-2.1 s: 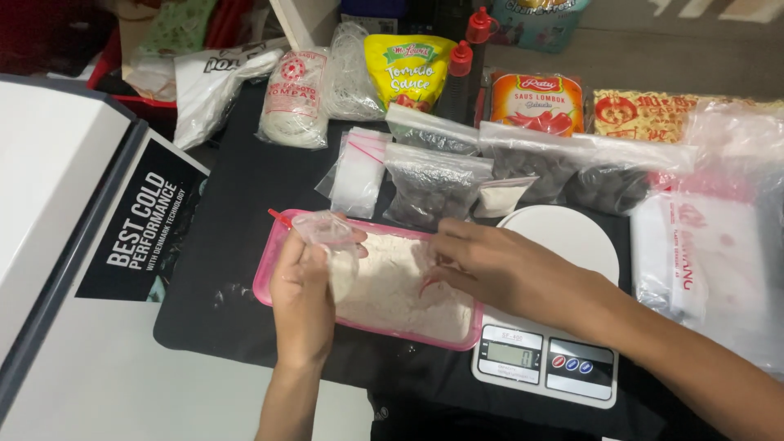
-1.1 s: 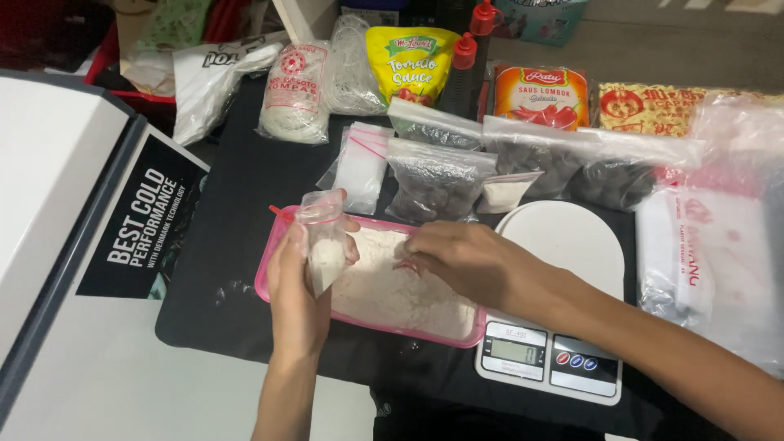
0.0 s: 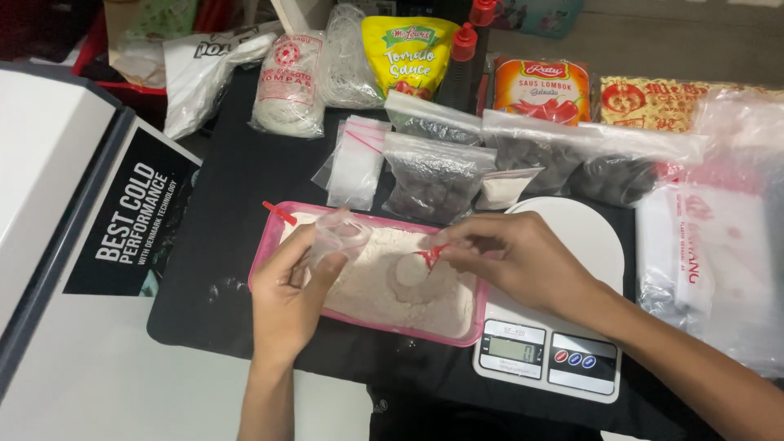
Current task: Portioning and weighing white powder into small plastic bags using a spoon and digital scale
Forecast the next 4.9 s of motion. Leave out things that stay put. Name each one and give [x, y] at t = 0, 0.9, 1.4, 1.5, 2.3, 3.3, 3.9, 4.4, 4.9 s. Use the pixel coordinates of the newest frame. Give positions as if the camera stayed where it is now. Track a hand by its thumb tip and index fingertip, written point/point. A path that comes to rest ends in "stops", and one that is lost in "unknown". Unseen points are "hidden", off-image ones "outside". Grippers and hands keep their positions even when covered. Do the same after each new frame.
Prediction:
small clear zip bag of white powder: [334, 245] [373, 270] [380, 271] [380, 271] [369, 264] [370, 253] [363, 255] [369, 252] [344, 243]
red plastic measuring spoon: [423, 261] [435, 240] [421, 249] [419, 250] [383, 252] [372, 240] [363, 236] [372, 238] [442, 214]
left hand: [347, 252]/[346, 225] [393, 283]/[396, 237] [397, 286]/[399, 238] [396, 287]/[400, 238] [382, 275]/[377, 231] [363, 243]/[379, 205] [339, 240]/[394, 236] [353, 248]/[390, 230] [342, 246]/[352, 209]
right hand: [443, 257]/[434, 243] [467, 237]/[458, 224] [447, 248]/[440, 235] [444, 249]/[436, 235] [403, 264]/[391, 247] [398, 237]/[387, 241] [405, 241]/[395, 243] [417, 249]/[401, 242] [465, 218]/[455, 189]

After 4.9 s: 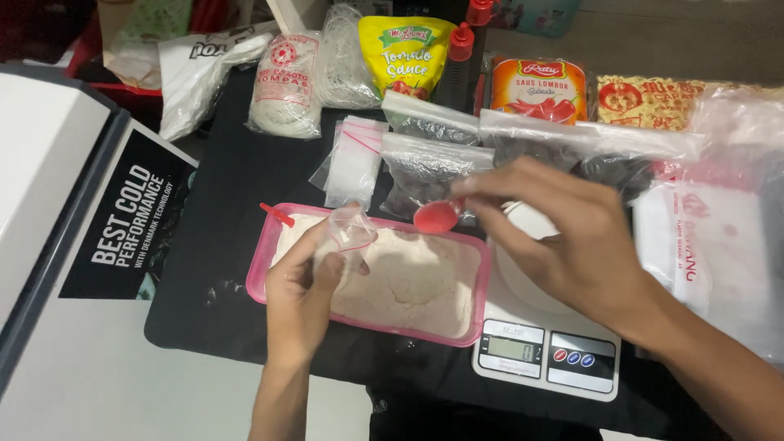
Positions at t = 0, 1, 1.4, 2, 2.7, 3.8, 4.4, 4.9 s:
red plastic measuring spoon: [442, 214] [421, 254] [422, 271] [431, 275] [429, 257] [429, 271] [432, 268] [433, 257]
left hand: [341, 248]/[351, 210] [335, 255]/[340, 218] [343, 253]/[345, 221] [349, 256]/[346, 220] [358, 263]/[355, 228] [355, 261]/[346, 223] [358, 261]/[350, 226] [363, 265]/[352, 226]
right hand: [465, 218]/[455, 189] [429, 257]/[414, 250] [423, 271]/[411, 269] [436, 277]/[426, 271] [440, 260]/[432, 249] [442, 270]/[430, 263] [448, 268]/[432, 258] [450, 256]/[435, 243]

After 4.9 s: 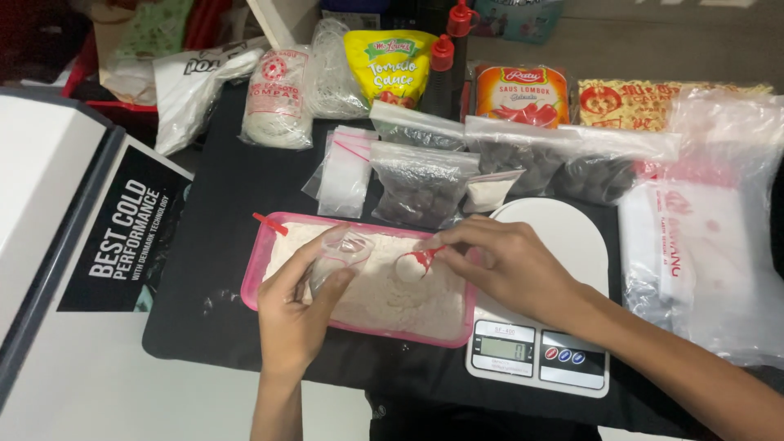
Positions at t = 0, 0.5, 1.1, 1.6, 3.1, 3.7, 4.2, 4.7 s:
small clear zip bag of white powder: [336, 260] [349, 264] [361, 269] [364, 273] [358, 278] [355, 269] [353, 270] [326, 262]
red plastic measuring spoon: [420, 260] [431, 243] [422, 235] [405, 247] [354, 250] [351, 248] [351, 251] [418, 213]
left hand: [352, 270]/[341, 232] [369, 277]/[366, 242] [381, 281]/[379, 242] [386, 283]/[383, 240] [342, 258]/[364, 245] [325, 240]/[375, 236] [324, 256]/[376, 237] [315, 271]/[339, 226]
right hand: [437, 259]/[422, 246] [460, 239]/[451, 225] [454, 232]/[448, 216] [433, 243]/[424, 232] [376, 259]/[361, 247] [385, 250]/[363, 240] [392, 253]/[372, 251] [444, 204]/[433, 185]

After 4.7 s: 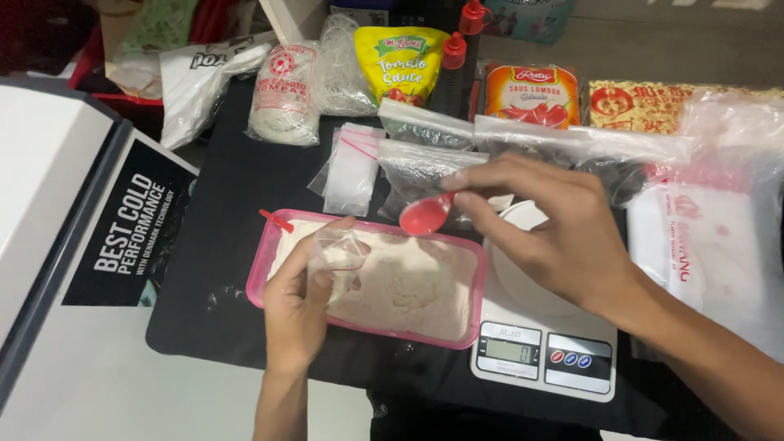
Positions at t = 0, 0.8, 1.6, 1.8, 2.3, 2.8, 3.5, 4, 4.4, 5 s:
small clear zip bag of white powder: [336, 260] [334, 257] [332, 259] [337, 258] [336, 258] [339, 260] [319, 251] [334, 253] [340, 258] [334, 247]
red plastic measuring spoon: [431, 212] [393, 240] [394, 250] [386, 244] [399, 251] [414, 250] [420, 257] [424, 262] [420, 268] [421, 270]
left hand: [325, 269]/[348, 224] [344, 264]/[344, 231] [346, 261]/[345, 233] [346, 269]/[347, 234] [346, 259]/[349, 231] [357, 266]/[347, 230] [274, 217]/[329, 209] [284, 219]/[364, 233] [299, 232]/[378, 218] [315, 230]/[356, 218]
right hand: [458, 203]/[447, 185] [423, 265]/[404, 248] [416, 269]/[411, 255] [397, 265]/[398, 252] [427, 255]/[426, 270] [447, 258]/[425, 248] [435, 283]/[406, 269] [441, 280]/[422, 271] [438, 281]/[424, 284] [437, 276]/[428, 278]

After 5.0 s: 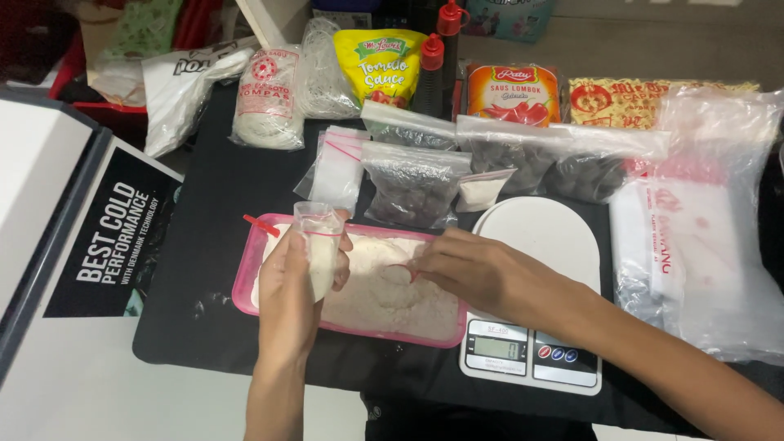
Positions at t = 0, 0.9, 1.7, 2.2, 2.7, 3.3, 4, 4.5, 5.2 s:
small clear zip bag of white powder: [318, 250] [336, 252] [349, 265] [356, 269] [363, 274] [359, 269] [362, 263] [363, 265] [348, 253]
red plastic measuring spoon: [405, 271] [417, 264] [431, 243] [431, 235] [416, 251] [386, 253] [364, 249] [375, 228] [423, 267]
left hand: [298, 234]/[340, 221] [346, 256]/[355, 260] [363, 274]/[361, 245] [379, 281]/[373, 241] [392, 288]/[385, 241] [383, 282]/[372, 232] [350, 257]/[381, 230] [344, 248]/[381, 225] [302, 240]/[343, 211]
right hand: [422, 276]/[413, 279] [441, 266]/[422, 255] [459, 238]/[445, 229] [461, 232]/[453, 222] [445, 246]/[433, 235] [403, 257]/[383, 243] [408, 266]/[383, 253] [416, 237]/[404, 228] [440, 252]/[427, 217]

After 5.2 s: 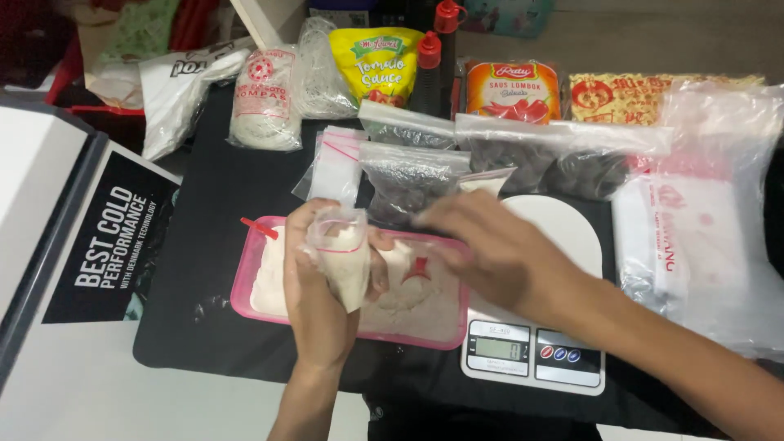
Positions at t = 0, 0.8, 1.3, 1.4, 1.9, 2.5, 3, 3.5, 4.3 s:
small clear zip bag of white powder: [343, 257] [509, 240] [510, 238] [506, 240] [482, 240] [483, 248] [437, 244] [408, 248] [371, 243]
left hand: [295, 246]/[338, 214] [513, 283]/[485, 213] [522, 278]/[510, 241] [519, 281]/[505, 237] [505, 274]/[488, 248] [501, 268]/[492, 214] [407, 236]/[398, 165] [438, 267]/[420, 198] [409, 249]/[345, 202]
right hand: [437, 254]/[423, 219] [554, 244]/[546, 227] [555, 222]/[553, 204] [538, 227]/[528, 213] [518, 228]/[512, 216] [517, 233]/[521, 233] [469, 227]/[472, 221] [434, 238]/[437, 234] [412, 231]/[428, 250]

